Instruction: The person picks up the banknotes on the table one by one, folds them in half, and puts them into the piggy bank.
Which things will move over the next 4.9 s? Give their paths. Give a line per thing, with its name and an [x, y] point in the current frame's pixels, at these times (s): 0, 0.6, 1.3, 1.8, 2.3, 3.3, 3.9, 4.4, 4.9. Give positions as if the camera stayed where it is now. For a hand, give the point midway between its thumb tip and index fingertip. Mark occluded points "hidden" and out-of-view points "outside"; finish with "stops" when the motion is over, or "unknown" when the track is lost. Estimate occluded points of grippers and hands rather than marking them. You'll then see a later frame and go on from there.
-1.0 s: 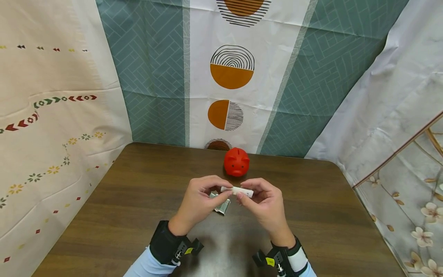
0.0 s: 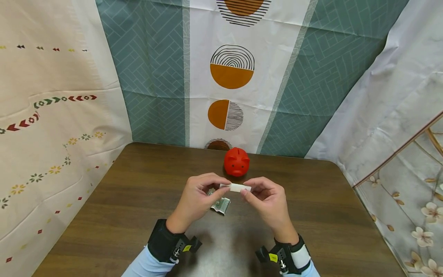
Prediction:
folded white banknote: [237, 188] [235, 185] [245, 157] [244, 142] [240, 146] [238, 149] hidden hidden hidden
left hand: [228, 188] [226, 184] [229, 170] [235, 156] [235, 157] [235, 158] [235, 158] [233, 156] [222, 181]
right hand: [242, 189] [244, 186] [252, 158] [247, 141] [242, 144] [238, 149] [235, 153] [236, 154] [227, 179]

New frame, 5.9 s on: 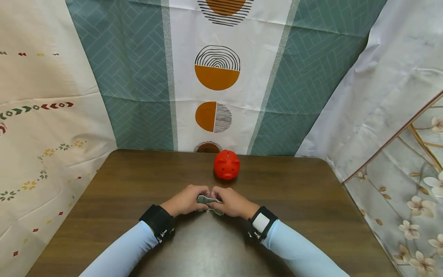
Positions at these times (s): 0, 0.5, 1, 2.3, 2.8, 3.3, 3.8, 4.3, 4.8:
green banknote: [210, 202] [214, 184] [227, 181] [232, 186] [233, 185] [233, 191] [232, 188] [231, 189] [230, 185]
left hand: [207, 204] [205, 185] [210, 184] [205, 190] [206, 187] [206, 186] [207, 186] [207, 189] [204, 185]
right hand: [210, 204] [219, 187] [238, 183] [251, 185] [253, 186] [256, 185] [251, 183] stops

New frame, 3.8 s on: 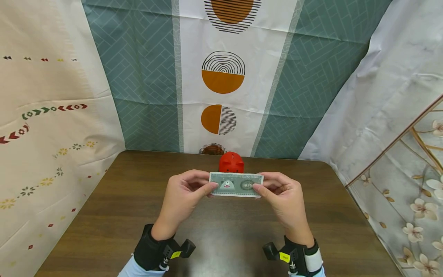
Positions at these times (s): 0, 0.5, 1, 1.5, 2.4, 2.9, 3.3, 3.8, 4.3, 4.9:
green banknote: [236, 185] [236, 185] [234, 181] [234, 181] [231, 200] [234, 188] [231, 187] [230, 188] [229, 198] [231, 202]
left hand: [213, 183] [212, 185] [210, 181] [210, 178] [219, 191] [215, 178] [219, 182] [222, 189] [222, 190] [227, 195]
right hand: [254, 180] [254, 183] [254, 183] [253, 185] [246, 198] [246, 191] [243, 185] [236, 190] [235, 192] [231, 196]

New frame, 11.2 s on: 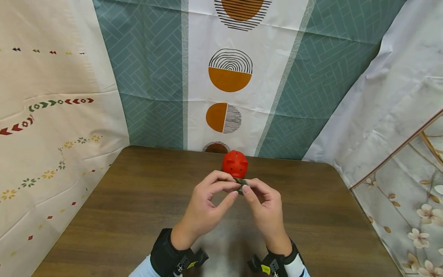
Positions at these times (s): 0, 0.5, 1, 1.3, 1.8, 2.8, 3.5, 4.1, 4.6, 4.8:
green banknote: [239, 185] [236, 195] [235, 199] [235, 198] [236, 198] [236, 200] [236, 195] [234, 184] [234, 190] [238, 194]
left hand: [236, 190] [232, 191] [233, 194] [232, 193] [230, 191] [231, 193] [228, 186] [226, 190] [227, 192] [230, 195]
right hand: [240, 186] [238, 190] [235, 195] [237, 193] [240, 192] [239, 193] [243, 186] [239, 191] [239, 195] [238, 196]

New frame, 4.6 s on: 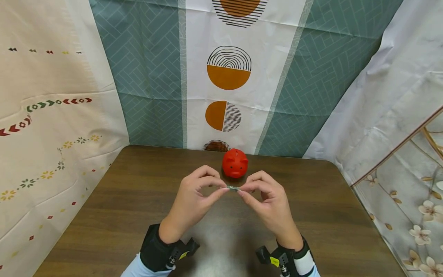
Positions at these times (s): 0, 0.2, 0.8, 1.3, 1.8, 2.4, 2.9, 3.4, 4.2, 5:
green banknote: [233, 189] [237, 193] [236, 195] [235, 194] [235, 193] [236, 195] [235, 196] [235, 198] [236, 184] [236, 197]
left hand: [226, 191] [229, 194] [232, 194] [230, 192] [226, 188] [228, 191] [230, 194] stops

